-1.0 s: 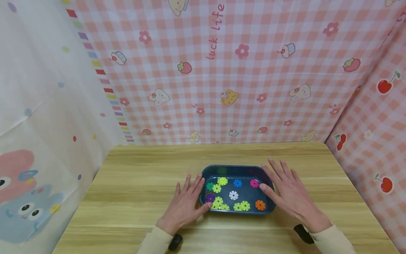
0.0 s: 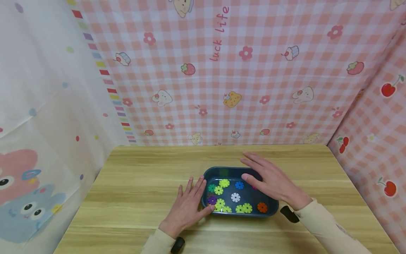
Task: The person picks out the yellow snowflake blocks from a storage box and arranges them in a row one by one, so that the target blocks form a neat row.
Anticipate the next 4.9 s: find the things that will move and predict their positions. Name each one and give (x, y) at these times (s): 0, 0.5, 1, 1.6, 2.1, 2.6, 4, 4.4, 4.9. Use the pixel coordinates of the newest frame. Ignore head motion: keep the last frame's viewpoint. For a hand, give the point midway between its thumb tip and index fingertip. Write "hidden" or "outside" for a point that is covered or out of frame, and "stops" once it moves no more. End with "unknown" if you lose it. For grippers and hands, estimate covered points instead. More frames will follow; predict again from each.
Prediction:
yellow snowflake block: (225, 183) (225, 183) (225, 183) (225, 183) (225, 183) (226, 186) (228, 188) (230, 183) (233, 179)
right hand: (239, 166) (229, 167) (223, 173) (222, 179) (222, 181) (222, 183) (223, 187) (225, 183) (227, 179)

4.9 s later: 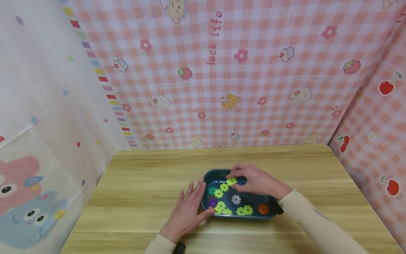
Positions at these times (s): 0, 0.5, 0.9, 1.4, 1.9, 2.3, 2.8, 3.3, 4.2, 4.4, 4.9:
yellow snowflake block: (232, 181) (234, 192) (234, 204) (232, 220) (231, 231) (228, 238) (225, 242) (223, 246) stops
right hand: (227, 181) (229, 191) (230, 202) (229, 218) (226, 227) (225, 236) (221, 239) (219, 242) (219, 245) (222, 241) (239, 215)

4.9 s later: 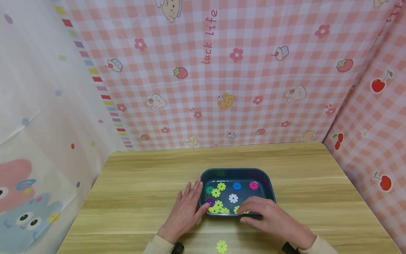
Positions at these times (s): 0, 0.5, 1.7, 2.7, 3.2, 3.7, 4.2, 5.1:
yellow snowflake block: (216, 193) (216, 193) (216, 193) (216, 193) (216, 194) (217, 192) (219, 188) (223, 188)
right hand: (236, 213) (236, 193) (216, 188) (213, 191) (214, 192) (215, 190) (216, 186) (221, 187)

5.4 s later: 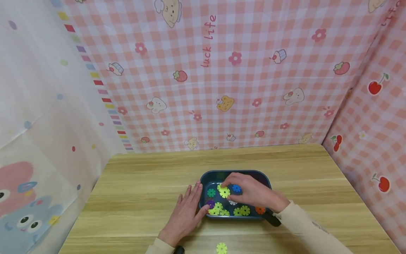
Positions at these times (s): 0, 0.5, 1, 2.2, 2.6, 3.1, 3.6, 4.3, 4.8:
yellow snowflake block: (225, 192) (226, 198) (227, 206) (232, 230) (234, 235) (235, 241) (234, 247) stops
right hand: (222, 190) (223, 195) (224, 203) (228, 225) (230, 231) (231, 237) (231, 241) stops

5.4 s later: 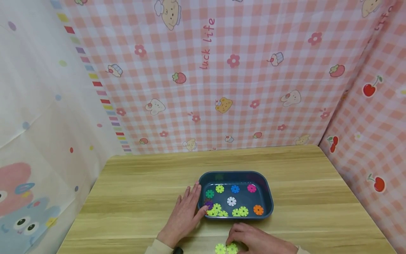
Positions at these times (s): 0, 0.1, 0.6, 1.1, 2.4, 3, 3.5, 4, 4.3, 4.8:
right hand: (227, 244) (227, 245) (228, 237) (229, 208) (219, 184) (218, 187) (217, 189) stops

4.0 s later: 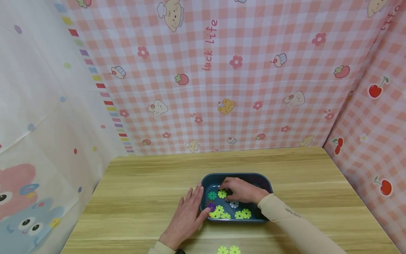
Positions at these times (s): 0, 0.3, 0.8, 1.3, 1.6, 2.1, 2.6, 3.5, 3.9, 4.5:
yellow snowflake block: (222, 194) (222, 196) (223, 195) (224, 192) (225, 189) (226, 189) (229, 189) (232, 193) (234, 197) (238, 204)
right hand: (220, 192) (220, 194) (220, 193) (221, 190) (222, 188) (223, 187) (225, 187) (229, 190) (231, 194) (235, 201)

